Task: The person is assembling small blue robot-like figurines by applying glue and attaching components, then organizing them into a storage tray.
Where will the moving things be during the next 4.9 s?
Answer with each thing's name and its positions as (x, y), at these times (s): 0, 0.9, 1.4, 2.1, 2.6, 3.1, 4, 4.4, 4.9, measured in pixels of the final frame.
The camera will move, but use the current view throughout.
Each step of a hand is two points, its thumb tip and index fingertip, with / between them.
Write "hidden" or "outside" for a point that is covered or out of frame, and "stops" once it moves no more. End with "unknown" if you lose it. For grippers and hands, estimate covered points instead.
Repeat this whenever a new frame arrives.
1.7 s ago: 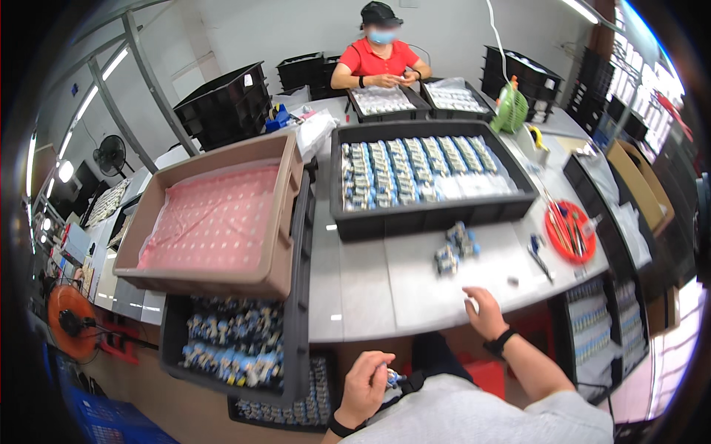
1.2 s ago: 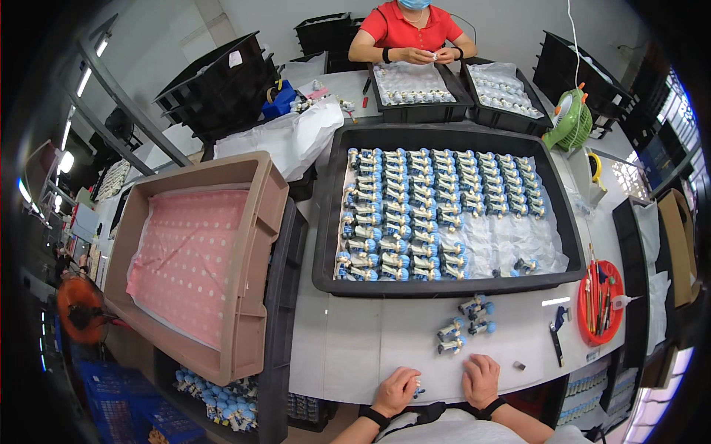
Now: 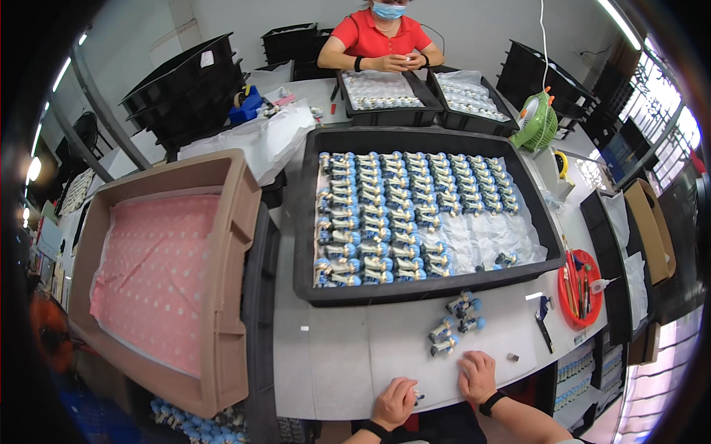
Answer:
blue-haired figurine: (418, 397) (396, 380) (392, 367) (400, 368) (395, 371) (396, 379) (443, 397) (465, 396) (465, 389)
left hand: (410, 390)/(414, 383) (389, 372)/(392, 362) (387, 359)/(383, 350) (396, 362)/(391, 354) (390, 365)/(388, 359) (384, 376)/(388, 365) (430, 399)/(435, 389) (455, 401)/(458, 381) (459, 392)/(459, 374)
right hand: (462, 376)/(461, 363) (457, 377)/(459, 364) (450, 366)/(451, 360) (458, 367)/(457, 363) (459, 369)/(459, 364) (460, 370)/(460, 366) (470, 387)/(467, 379) (468, 405)/(472, 389) (469, 402)/(472, 384)

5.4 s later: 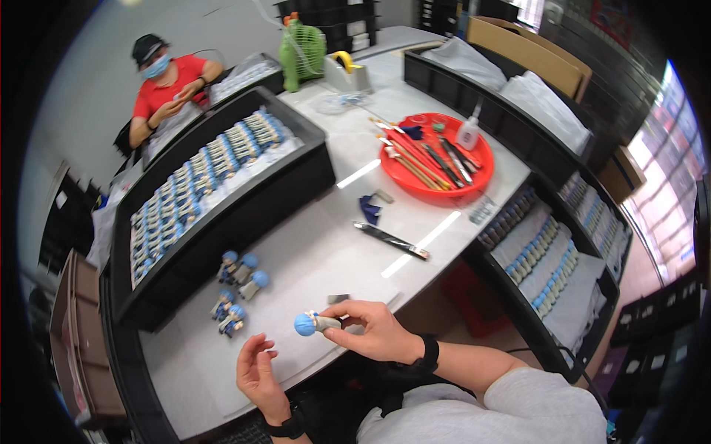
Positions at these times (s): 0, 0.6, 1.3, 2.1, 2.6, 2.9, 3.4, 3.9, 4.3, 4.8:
blue-haired figurine: (317, 323) (573, 237) (547, 278) hidden hidden hidden hidden hidden hidden hidden
blue-haired figurine: (231, 322) (231, 322) (231, 322) (231, 322) (231, 322) (231, 322) (246, 331) (261, 340) (270, 336) (273, 337)
white paper liner sheet: hidden (589, 284) (574, 276) (563, 299) hidden hidden hidden hidden hidden hidden
left hand: (263, 352)/(256, 337) (257, 347)/(255, 339) (256, 343)/(252, 335) (255, 344)/(251, 335) (272, 339)/(267, 331) (274, 351)/(272, 342) (251, 317)/(241, 302) (235, 347)/(235, 332) (237, 348)/(243, 332) (250, 347)/(245, 333)
right hand: (330, 332)/(322, 315) (570, 248)/(574, 242) (550, 282)/(547, 278) (585, 285)/(586, 282) (437, 181)/(436, 178) (417, 172)/(418, 166) (547, 217)/(542, 211) (270, 363)/(258, 343) (277, 357)/(267, 335) (280, 360)/(271, 317)

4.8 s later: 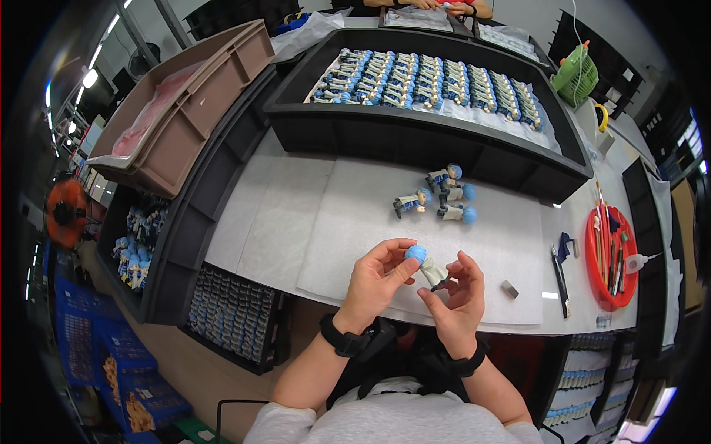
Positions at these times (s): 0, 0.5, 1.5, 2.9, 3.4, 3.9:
blue-haired figurine: (427, 266) (428, 268) (491, 271) hidden hidden hidden
white paper liner sheet: hidden hidden (603, 430) (545, 420) outside hidden
left hand: (418, 262)/(417, 244) (413, 260)/(426, 249) (434, 278)/(438, 259) (432, 262)/(431, 251) (423, 266)/(429, 255) (427, 203)/(425, 186)
right hand: (422, 292)/(458, 255) (425, 295)/(464, 252) (514, 299)/(535, 278) (572, 422)/(575, 421) outside unknown

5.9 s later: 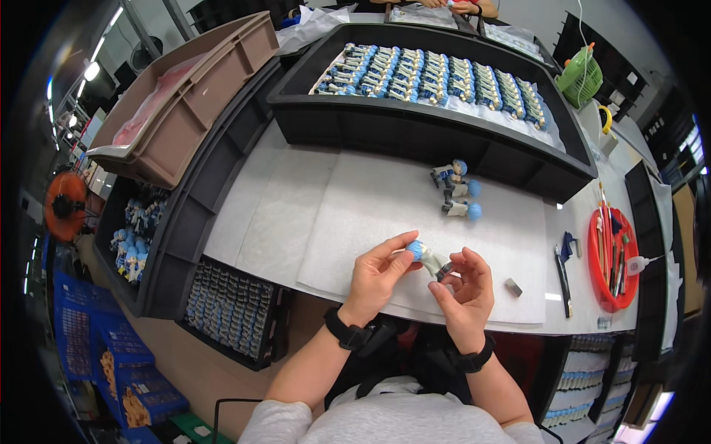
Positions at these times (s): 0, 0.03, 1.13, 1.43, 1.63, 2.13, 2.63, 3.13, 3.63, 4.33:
blue-haired figurine: (429, 260) (429, 260) (428, 254) (426, 253) (421, 252) (426, 259) (417, 268) (427, 263) (425, 266) (430, 291)
black utility knife: (563, 281) (563, 281) (563, 281) (563, 281) (563, 281) (563, 281) (563, 281) (566, 282) (473, 287) (459, 302)
left hand: (411, 253)/(417, 232) (411, 253)/(418, 233) (411, 255)/(407, 223) (409, 249)/(413, 228) (405, 244)/(415, 230) (412, 253)/(420, 238) (420, 268)/(422, 250) (423, 271)/(424, 243) (425, 275)/(429, 252) (427, 299)/(432, 275)
right hand: (433, 286)/(463, 250) (434, 287)/(464, 251) (424, 285)/(451, 247) (425, 286)/(451, 248) (422, 288)/(449, 248) (434, 281)/(444, 254) (461, 280)/(460, 260) (569, 298)/(572, 279) (470, 296)/(475, 286) (446, 302)/(459, 298)

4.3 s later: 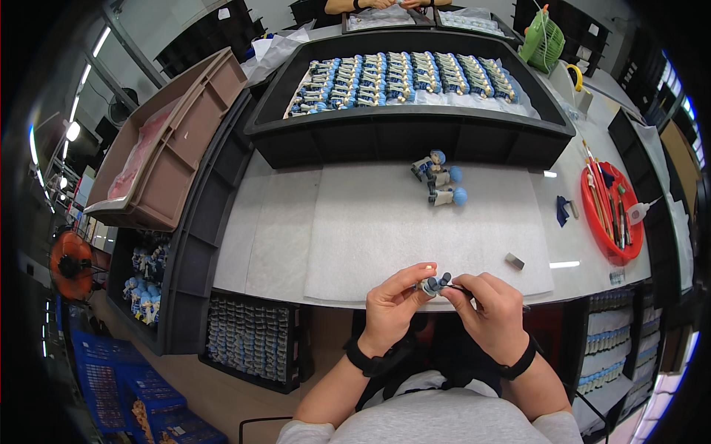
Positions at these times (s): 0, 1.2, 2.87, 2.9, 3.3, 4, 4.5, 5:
black utility knife: (461, 290) (463, 293) (466, 299) (466, 298) (466, 296) (474, 295) (555, 246) (580, 244)
right hand: (449, 292)/(461, 287) (452, 295)/(464, 290) (454, 298)/(466, 294) (454, 298)/(466, 293) (452, 294)/(465, 290) (452, 296)/(461, 283) (557, 253)/(558, 225) (577, 257)/(581, 235)

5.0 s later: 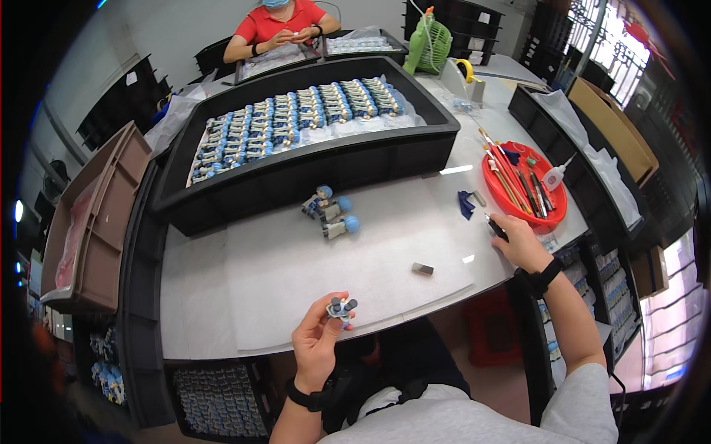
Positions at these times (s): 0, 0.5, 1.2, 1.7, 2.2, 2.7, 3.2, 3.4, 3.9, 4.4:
black utility knife: (498, 230) (456, 233) (472, 244) stops
left hand: (339, 315)/(343, 296) (343, 307)/(341, 288) (328, 312)/(327, 295) (328, 320)/(325, 302) (330, 313)/(326, 301) (328, 314)/(325, 303) (332, 310)/(328, 300) (332, 315)/(328, 304) (332, 316)/(331, 304) (334, 313)/(336, 297)
right hand: (498, 243)/(496, 220) (460, 244)/(457, 223) (535, 108)/(533, 109) (485, 92)/(485, 87) (498, 119)/(495, 123) (479, 110)/(475, 109) (501, 100)/(494, 88) (482, 85)/(493, 71) (474, 92)/(486, 77) (469, 100)/(481, 83)

